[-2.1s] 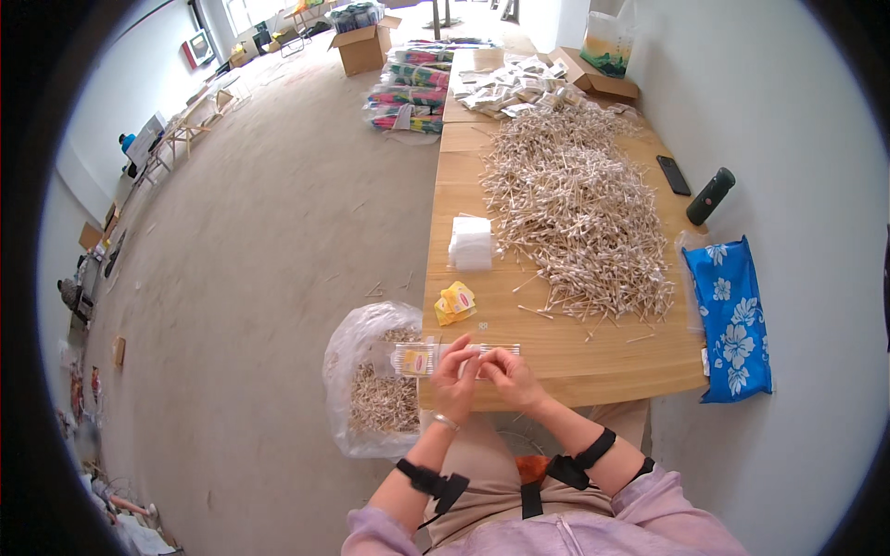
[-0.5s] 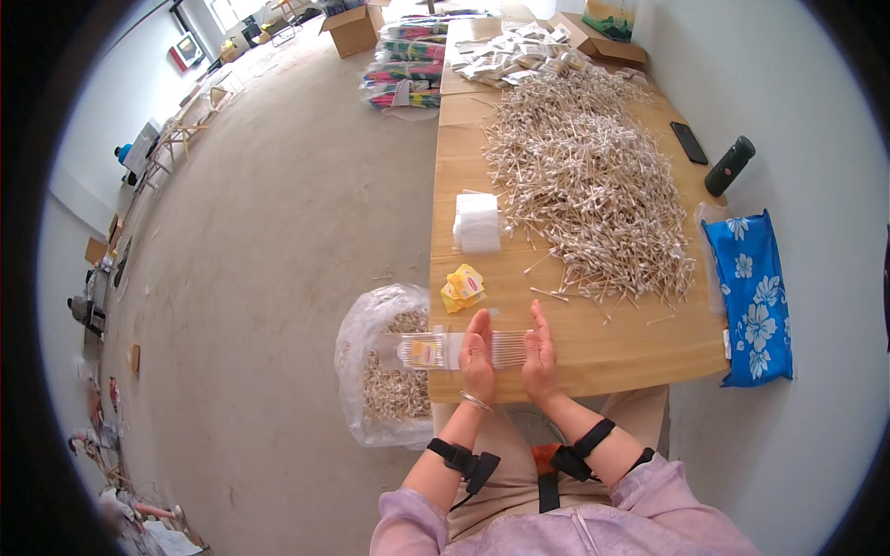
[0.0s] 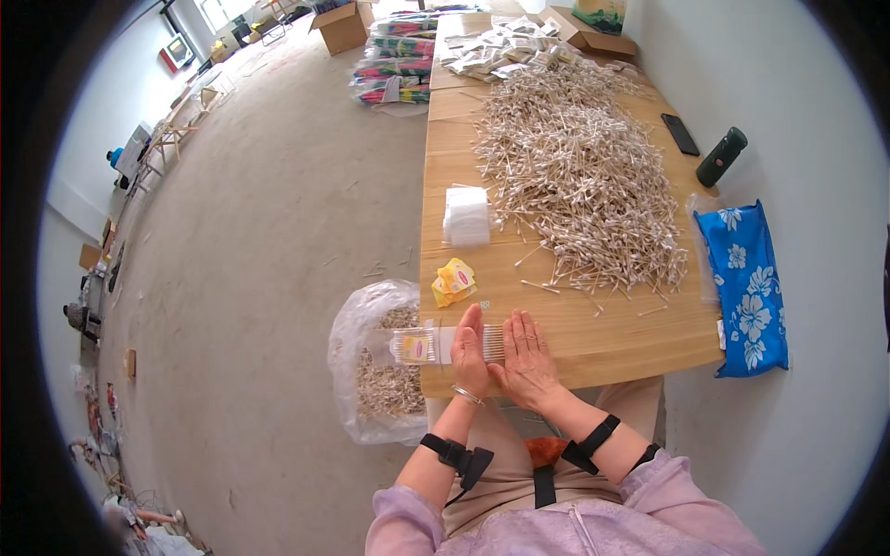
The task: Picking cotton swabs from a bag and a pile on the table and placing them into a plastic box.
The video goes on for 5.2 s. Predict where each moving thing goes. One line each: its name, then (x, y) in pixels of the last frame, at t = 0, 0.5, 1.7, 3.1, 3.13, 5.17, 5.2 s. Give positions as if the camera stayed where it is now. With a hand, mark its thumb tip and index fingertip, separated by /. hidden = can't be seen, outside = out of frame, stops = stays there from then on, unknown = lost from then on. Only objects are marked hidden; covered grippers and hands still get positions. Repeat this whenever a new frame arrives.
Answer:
row of cotton swabs: (492, 343) (490, 344) (468, 345) (459, 347) (457, 347) (439, 345) (438, 345)
left hand: (463, 326)/(471, 307) (460, 328)/(468, 309) (442, 331)/(450, 311) (386, 343)/(371, 328) (384, 342)/(368, 328) (400, 324)/(418, 327) (401, 325)/(418, 328)

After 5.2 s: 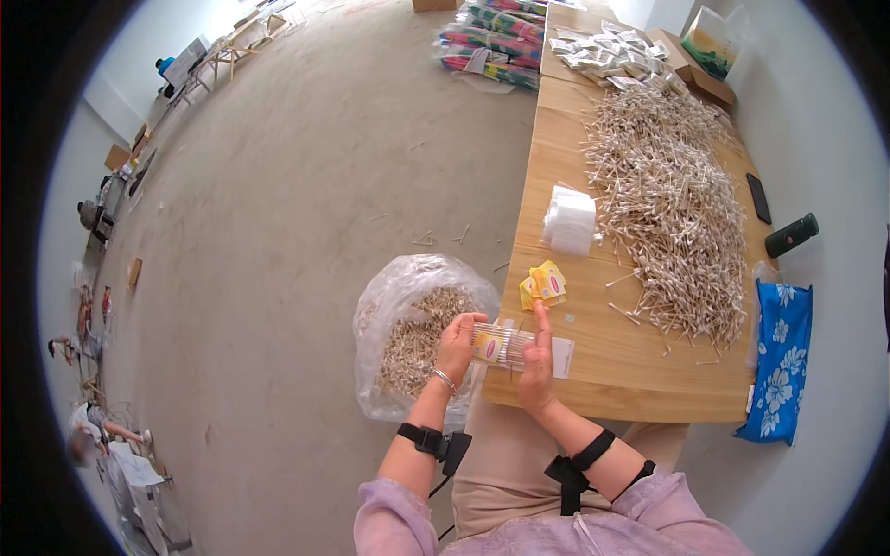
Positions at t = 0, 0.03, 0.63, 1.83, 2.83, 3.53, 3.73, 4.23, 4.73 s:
left hand: (467, 312)/(482, 318) (467, 313)/(482, 319) (471, 317)/(482, 328) (474, 316)/(479, 326) (463, 314)/(488, 318) (448, 311)/(479, 312) (451, 312)/(483, 314) (453, 315)/(478, 313) (453, 340)/(450, 331)
right hand: (524, 343)/(540, 307) (522, 343)/(538, 306) (501, 380)/(526, 333) (505, 338)/(530, 304) (500, 334)/(518, 305) (511, 334)/(522, 310) (508, 333)/(518, 310) (512, 335)/(517, 315) (514, 359)/(516, 354)

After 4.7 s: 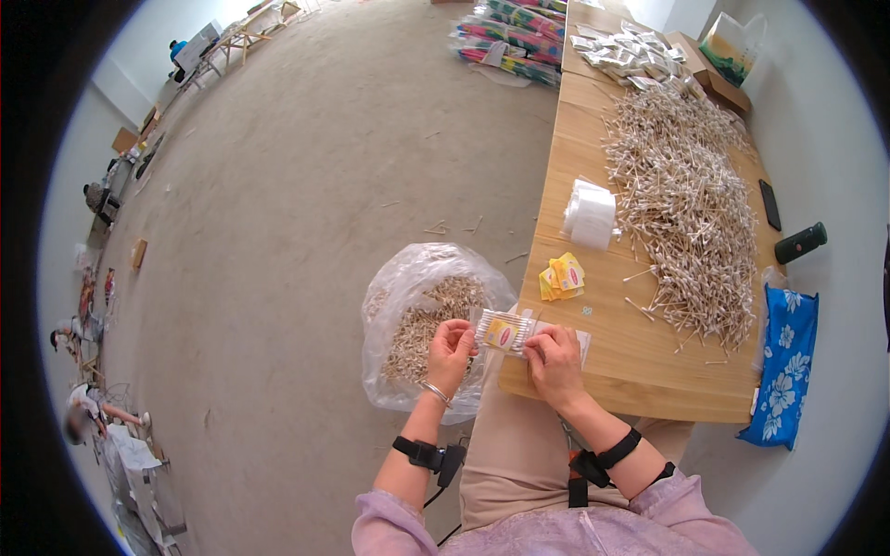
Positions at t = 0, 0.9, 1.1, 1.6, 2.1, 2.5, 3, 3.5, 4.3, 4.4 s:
clear plastic swab pack with yellow label: (503, 332) (504, 331) (503, 331) (505, 332) (505, 331) (503, 332) (505, 333) (506, 331) (484, 324) (483, 323)
cotton swab: hidden hidden hidden hidden hidden hidden hidden hidden (571, 343) (542, 342)
left hand: (468, 329)/(464, 320) (474, 330)/(474, 337) (474, 330)/(474, 337) (476, 331)/(475, 337) (477, 331)/(476, 338) (460, 299)/(470, 289) (482, 306)/(501, 306) (496, 317)/(473, 286) (470, 311)/(450, 289) (467, 299)/(452, 290)
right hand: (528, 351)/(531, 345) (534, 348)/(535, 344) (534, 347)/(534, 343) (535, 347)/(536, 340) (534, 349)/(535, 341) (533, 326)/(548, 297) (521, 327)/(534, 301) (593, 321)/(604, 299) (575, 346)/(579, 338) (547, 347)/(548, 345)

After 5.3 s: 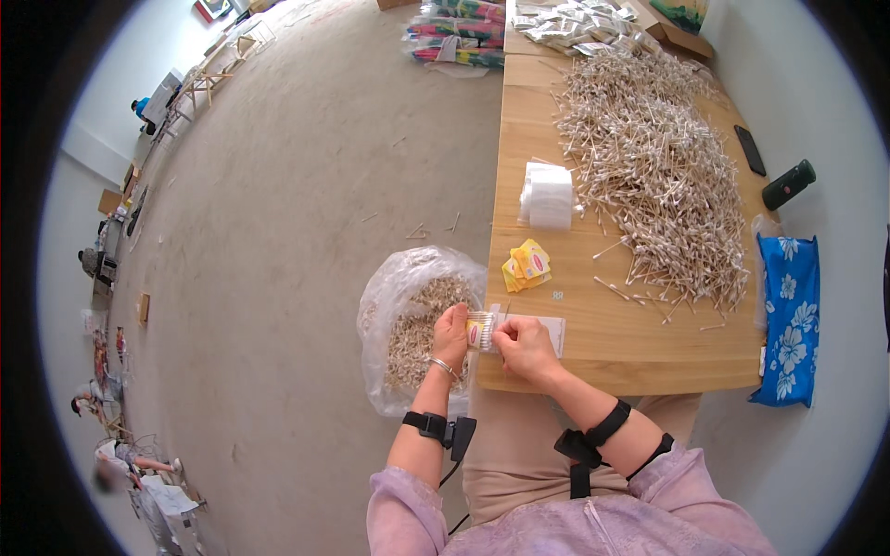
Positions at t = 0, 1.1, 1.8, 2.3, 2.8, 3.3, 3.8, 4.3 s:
cotton swab: (608, 286) (610, 283) (503, 338) (494, 335) (496, 335) hidden hidden hidden
cotton swab: hidden (605, 307) (605, 307) (605, 307) (605, 307) (605, 307) (599, 306) (590, 323)
left hand: (460, 301)/(472, 316) (458, 300)/(469, 315) (457, 301)/(466, 315) (459, 300)/(467, 315) (463, 299)/(468, 317) (464, 299)/(468, 315) (458, 297)/(455, 309) (559, 333)/(566, 312)
right hand: (497, 334)/(499, 341) (615, 295)/(623, 290) (512, 346)/(521, 340) (498, 341)/(504, 333) (500, 339)/(505, 337) (501, 341)/(502, 338) (607, 313)/(616, 293) (602, 328)/(606, 327)

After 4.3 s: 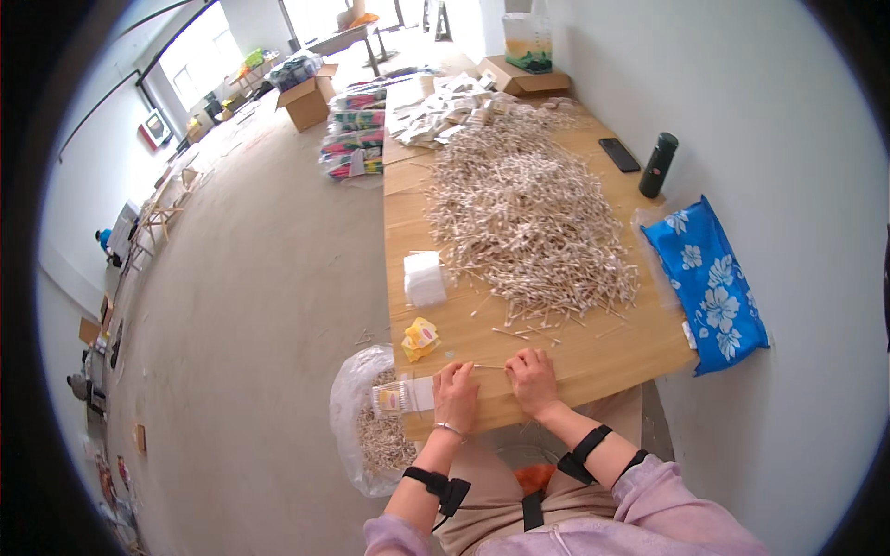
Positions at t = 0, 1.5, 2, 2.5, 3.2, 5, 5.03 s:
left hand: (470, 384)/(468, 365) (415, 418)/(404, 402) (493, 382)/(480, 345) (427, 379)/(413, 360) (454, 377)/(451, 374) (482, 390)/(483, 382) (483, 390)/(483, 382)
right hand: (508, 369)/(511, 366) (516, 303)/(518, 288) (552, 325)/(548, 302) (532, 316)/(531, 294) (460, 339)/(456, 324) (468, 319)/(471, 309) (471, 317)/(473, 308)

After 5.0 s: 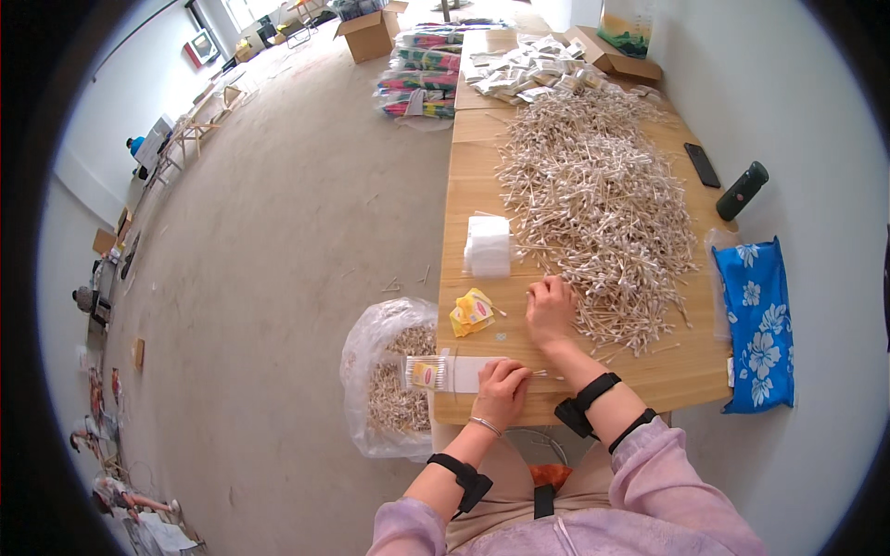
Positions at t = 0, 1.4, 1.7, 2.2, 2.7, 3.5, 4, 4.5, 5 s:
cotton swab: hidden hidden hidden hidden hidden (554, 311) (521, 338) (489, 393) hidden
left hand: (525, 380)/(529, 372) (523, 374)/(524, 356) (524, 375)/(523, 359) (526, 375)/(525, 361) (525, 375)/(525, 362) (410, 392)/(405, 393) (471, 368)/(462, 354) (478, 391)/(479, 396) (411, 413)/(404, 405)
right hand: (528, 298)/(531, 288) (596, 332)/(598, 321) (564, 331)/(565, 319) (576, 341)/(572, 332) (571, 339)/(566, 335) (569, 312)/(565, 304) (535, 341)/(536, 336) (500, 402)/(494, 406) (546, 324)/(543, 322)

